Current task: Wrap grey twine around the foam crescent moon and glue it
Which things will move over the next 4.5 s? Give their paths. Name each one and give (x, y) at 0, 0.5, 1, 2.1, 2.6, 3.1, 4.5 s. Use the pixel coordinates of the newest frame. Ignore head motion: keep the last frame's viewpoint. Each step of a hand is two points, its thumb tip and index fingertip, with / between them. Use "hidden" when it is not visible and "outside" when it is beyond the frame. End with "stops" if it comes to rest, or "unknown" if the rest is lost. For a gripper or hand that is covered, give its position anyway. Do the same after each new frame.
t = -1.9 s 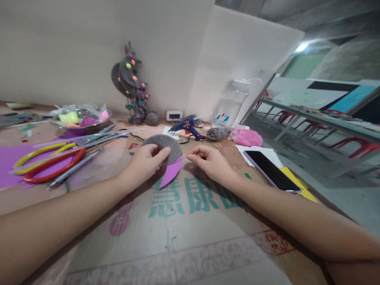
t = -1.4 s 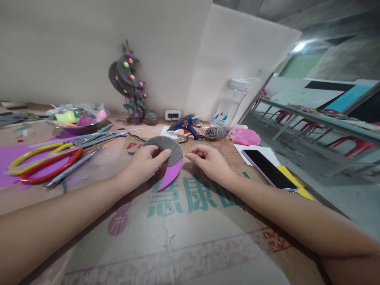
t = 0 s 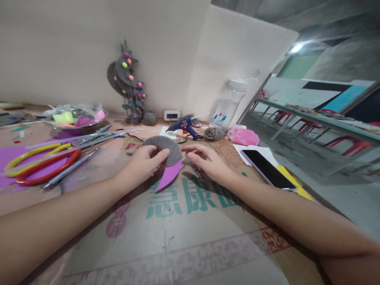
left hand: (171, 149)/(165, 164) (172, 150)/(166, 163) (174, 154)/(168, 166) stops
right hand: (187, 154)/(182, 150) (184, 159)/(182, 147) (180, 164)/(179, 160) (183, 162)/(181, 163) (184, 158)/(187, 166) (185, 156)/(185, 165) (178, 166)/(181, 168)

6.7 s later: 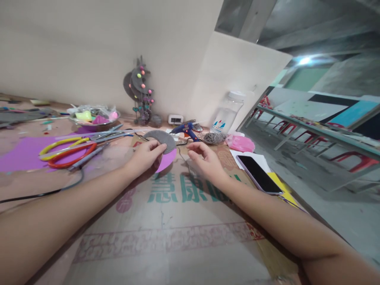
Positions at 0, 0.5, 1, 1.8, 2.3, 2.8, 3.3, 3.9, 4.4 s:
purple foam crescent moon wrapped in grey twine: (170, 145) (176, 150) (177, 152) (178, 153) (178, 153) (178, 151) (181, 151) stops
left hand: (167, 145)/(160, 155) (173, 153)/(166, 161) (174, 155)/(166, 164) (175, 155)/(166, 166) (175, 156)/(167, 168) (175, 153)/(168, 165) (178, 162)/(172, 167) stops
right hand: (188, 152)/(187, 150) (180, 163)/(179, 162) (182, 159)/(182, 164) (183, 159)/(184, 163) (184, 158)/(184, 163) (182, 159)/(182, 161) (181, 161)/(184, 167) (180, 163)/(179, 165) (181, 160)/(183, 166)

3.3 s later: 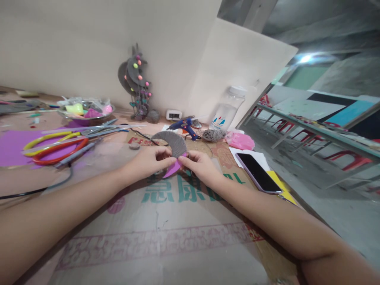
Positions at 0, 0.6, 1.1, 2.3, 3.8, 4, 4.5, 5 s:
grey twine strand: (179, 158) (177, 160) (177, 158) (170, 146) (170, 145) (170, 144) hidden hidden
left hand: (175, 160)/(169, 165) (175, 156)/(167, 165) (175, 158)/(169, 165) (172, 151)/(166, 156) (172, 149)/(166, 153) (172, 150)/(165, 152) (163, 137)/(159, 147) (172, 152)/(173, 151)
right hand: (178, 158)/(182, 165) (178, 160)/(177, 163) (179, 158)/(181, 164) (180, 155)/(183, 162) (181, 155)/(184, 160) (181, 154)/(183, 159) (182, 154)/(185, 160) (185, 157)/(185, 155)

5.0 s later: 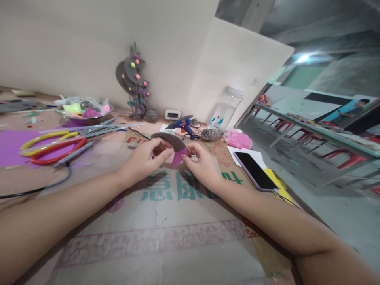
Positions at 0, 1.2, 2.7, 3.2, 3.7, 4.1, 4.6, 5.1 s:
purple foam crescent moon wrapped in grey twine: (178, 146) (162, 139) stops
blue hot glue gun: (182, 124) (182, 124) (201, 135) (190, 152) (189, 153) stops
left hand: (171, 151)/(171, 150) (162, 136)/(156, 142) (160, 136)/(153, 145) (159, 136)/(153, 145) (160, 136)/(156, 143) (160, 136)/(160, 140) (160, 136)/(159, 142) (160, 136)/(153, 144)
right hand: (183, 155)/(183, 154) (194, 147)/(194, 148) (196, 139)/(194, 144) (185, 158)/(186, 159) unknown

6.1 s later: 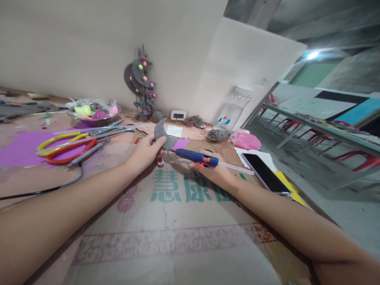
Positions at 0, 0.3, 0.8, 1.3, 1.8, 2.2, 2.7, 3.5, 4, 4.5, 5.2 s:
purple foam crescent moon wrapped in grey twine: (169, 142) (169, 142) (169, 142) (168, 142) (169, 142) (170, 144) (170, 142) (169, 139) (170, 141) (173, 145) (177, 152)
blue hot glue gun: (195, 157) (196, 155) (198, 153) (199, 150) (201, 148) (201, 148) (208, 141) (191, 124) stops
grey twine strand: hidden hidden hidden hidden hidden hidden hidden (190, 166) (182, 162) (175, 159) (187, 151)
left hand: (169, 138)/(163, 145) (169, 138)/(163, 145) (168, 138)/(163, 145) (169, 138)/(164, 144) (168, 138)/(163, 145) (169, 140)/(165, 145) (168, 138)/(163, 145) (169, 136)/(162, 144) (170, 138)/(165, 144) (171, 142)/(170, 141) (182, 163)/(175, 153)
right hand: (190, 164)/(199, 165) (192, 162)/(196, 162) (193, 159)/(194, 158) (193, 157)/(192, 152) (194, 154)/(195, 151) (194, 154)/(195, 152) (203, 144)/(202, 156) (188, 128)/(192, 129) (191, 150)/(189, 151) (177, 163)/(174, 166) (191, 148)/(191, 152)

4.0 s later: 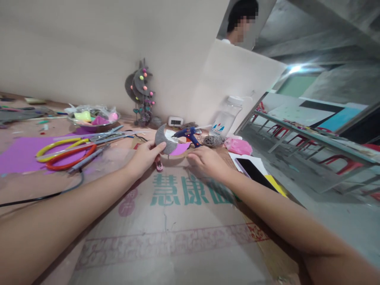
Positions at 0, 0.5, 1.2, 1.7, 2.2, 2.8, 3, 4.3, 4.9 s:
purple foam crescent moon wrapped in grey twine: (169, 146) (172, 151) (175, 158) (176, 158) (171, 154) (172, 157) (172, 157) (178, 159) (174, 153)
grey twine strand: (181, 167) (173, 164) (185, 156) (184, 159) (184, 159) (182, 161) (182, 160) (185, 157) (186, 155)
left hand: (169, 144)/(164, 149) (170, 148)/(169, 147) (180, 167)/(173, 158) (181, 167)/(173, 159) (169, 148)/(165, 134) (171, 152)/(172, 152) (172, 152)/(174, 153) (178, 164)/(177, 159) (172, 155)/(173, 148)
right hand: (189, 155)/(186, 156) (176, 168)/(173, 170) (189, 153)/(188, 158) (188, 161)/(184, 161) (184, 160)/(185, 163) (182, 160)/(184, 163) (184, 159)/(184, 162) (185, 157)/(186, 160) (187, 155)/(186, 159)

